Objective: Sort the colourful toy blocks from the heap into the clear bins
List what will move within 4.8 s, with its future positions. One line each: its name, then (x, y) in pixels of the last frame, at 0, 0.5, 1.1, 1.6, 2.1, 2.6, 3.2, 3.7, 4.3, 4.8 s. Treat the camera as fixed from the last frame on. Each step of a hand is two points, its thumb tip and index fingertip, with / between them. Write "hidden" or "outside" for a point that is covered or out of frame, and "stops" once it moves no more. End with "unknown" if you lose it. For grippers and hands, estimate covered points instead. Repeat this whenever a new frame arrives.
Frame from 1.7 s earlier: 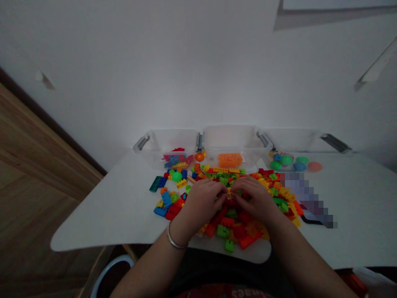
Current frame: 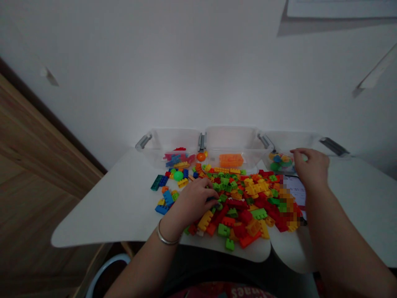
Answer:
tiny thin toy piece: hidden hidden hidden (222, 193) (253, 173) (293, 149) (288, 154) hidden hidden hidden
left hand: (217, 202)/(218, 200) (218, 202)/(218, 200) (215, 194)/(215, 194) (219, 192)/(221, 193) (207, 190)/(209, 189) (210, 195)/(211, 193) (215, 199)/(216, 197) (205, 190)/(206, 188) (176, 179)/(178, 172) (182, 178)/(184, 172)
right hand: (296, 152)/(290, 154) (246, 179)/(241, 179) (221, 201)/(220, 197) (222, 196)/(219, 193) (253, 174)/(251, 169) (296, 153)/(294, 149) (296, 155)/(291, 158) (292, 154)/(288, 155) (280, 169)/(277, 160) (251, 183)/(246, 179)

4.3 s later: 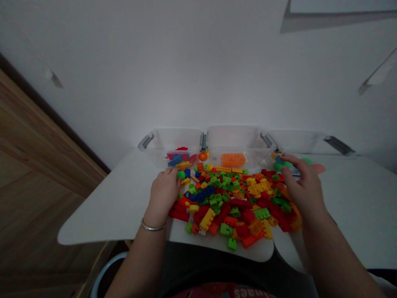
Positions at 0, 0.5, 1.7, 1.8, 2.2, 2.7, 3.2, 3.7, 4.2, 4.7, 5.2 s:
green plastic egg: (181, 175) hidden (221, 182) (224, 185) (257, 171) (314, 150) (311, 154) (307, 159) (303, 165) stops
left hand: (179, 178)/(180, 171) (184, 178)/(186, 172) (222, 188)/(222, 175) (225, 191)/(227, 178) (215, 189)/(218, 180) (192, 182)/(193, 180) (185, 186)/(183, 189) (188, 191)/(185, 193) (188, 195)/(185, 194) (188, 189)/(186, 188) (193, 180)/(196, 178)
right hand: (283, 168)/(280, 159) (254, 182)/(248, 178) (229, 190)/(224, 178) (227, 190)/(223, 178) (256, 176)/(256, 165) (307, 154)/(315, 142) (301, 151)/(296, 155) (303, 155)/(309, 145) (269, 173)/(265, 165) (267, 177)/(260, 171) (264, 178)/(257, 174)

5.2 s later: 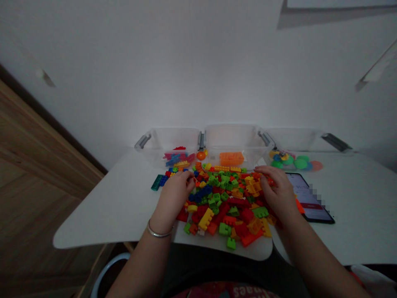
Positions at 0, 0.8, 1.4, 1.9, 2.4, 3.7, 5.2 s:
tiny light blue piece: hidden (221, 183) (220, 184) (218, 184) (210, 182) (269, 159) hidden
left hand: (191, 180)/(194, 178) (223, 187)/(228, 179) (221, 186)/(222, 180) (218, 187)/(219, 179) (207, 185)/(210, 181) (202, 184)/(204, 181) (204, 192)/(205, 184)
right hand: (262, 176)/(255, 173) (225, 188)/(221, 181) (226, 187)/(222, 181) (226, 187)/(222, 180) (230, 185)/(228, 180) (268, 162)/(270, 161) (279, 164)/(279, 156)

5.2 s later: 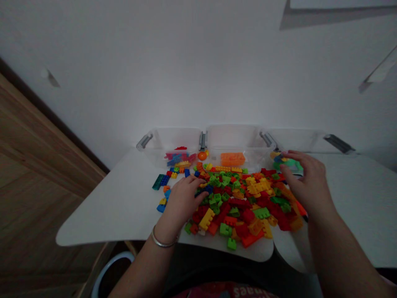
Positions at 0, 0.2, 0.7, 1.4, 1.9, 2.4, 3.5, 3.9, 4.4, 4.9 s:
long dark blue block piece: (205, 190) (205, 190) (205, 190) (199, 192) (201, 181) (215, 180) (202, 171) (172, 146) (173, 143) (175, 149)
left hand: (205, 192)/(206, 184) (207, 193)/(209, 182) (205, 193)/(206, 184) (195, 197)/(195, 189) (198, 185)/(197, 180) (215, 185)/(212, 178) (201, 175)/(194, 168) (174, 156)/(166, 150) (182, 155)/(180, 146) (186, 161)/(184, 146)
right hand: (281, 165)/(281, 157) (254, 182)/(250, 174) (238, 189)/(234, 185) (238, 189)/(233, 188) (239, 189)/(234, 189) (225, 197)/(222, 186) (234, 188)/(230, 187) stops

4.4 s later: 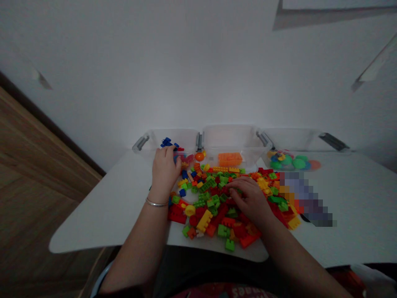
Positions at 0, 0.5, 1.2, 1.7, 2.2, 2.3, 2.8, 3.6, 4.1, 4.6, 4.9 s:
long dark blue block piece: (169, 145) (171, 151) (175, 160) stops
long lime green block with yellow piece: (215, 176) (215, 176) (215, 176) (214, 175) (217, 179) (220, 182) (223, 186) (224, 187) (204, 165) (168, 145) (171, 146)
left hand: (179, 157)/(176, 147) (184, 163)/(181, 147) (207, 184)/(217, 177) (208, 180)/(212, 171) (215, 186)/(213, 177) (216, 188)/(215, 180) (215, 190)/(220, 183) (217, 196)/(218, 181) (200, 175)/(197, 163) (167, 153)/(162, 144) (170, 151)/(164, 142)
right hand: (232, 190)/(226, 189) (232, 189)/(227, 188) (235, 186)/(229, 186) (235, 187)/(229, 186) (229, 191)/(225, 181) (228, 191)/(224, 181) (229, 194)/(225, 181) (230, 193)/(231, 183) (235, 188)/(233, 177) stops

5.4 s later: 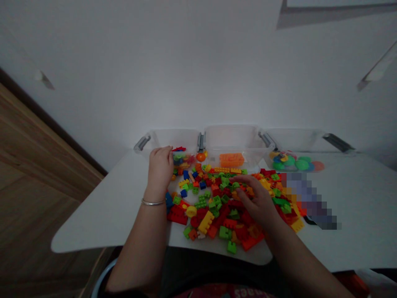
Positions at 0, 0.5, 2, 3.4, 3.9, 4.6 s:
round yellow block: (191, 211) (191, 211) hidden (189, 192) (177, 195) (161, 198)
left hand: (171, 152)/(175, 148) (179, 164)/(185, 155) (197, 209)/(203, 210) (190, 195)/(191, 193) (195, 208)/(199, 210) (200, 209)/(204, 210)

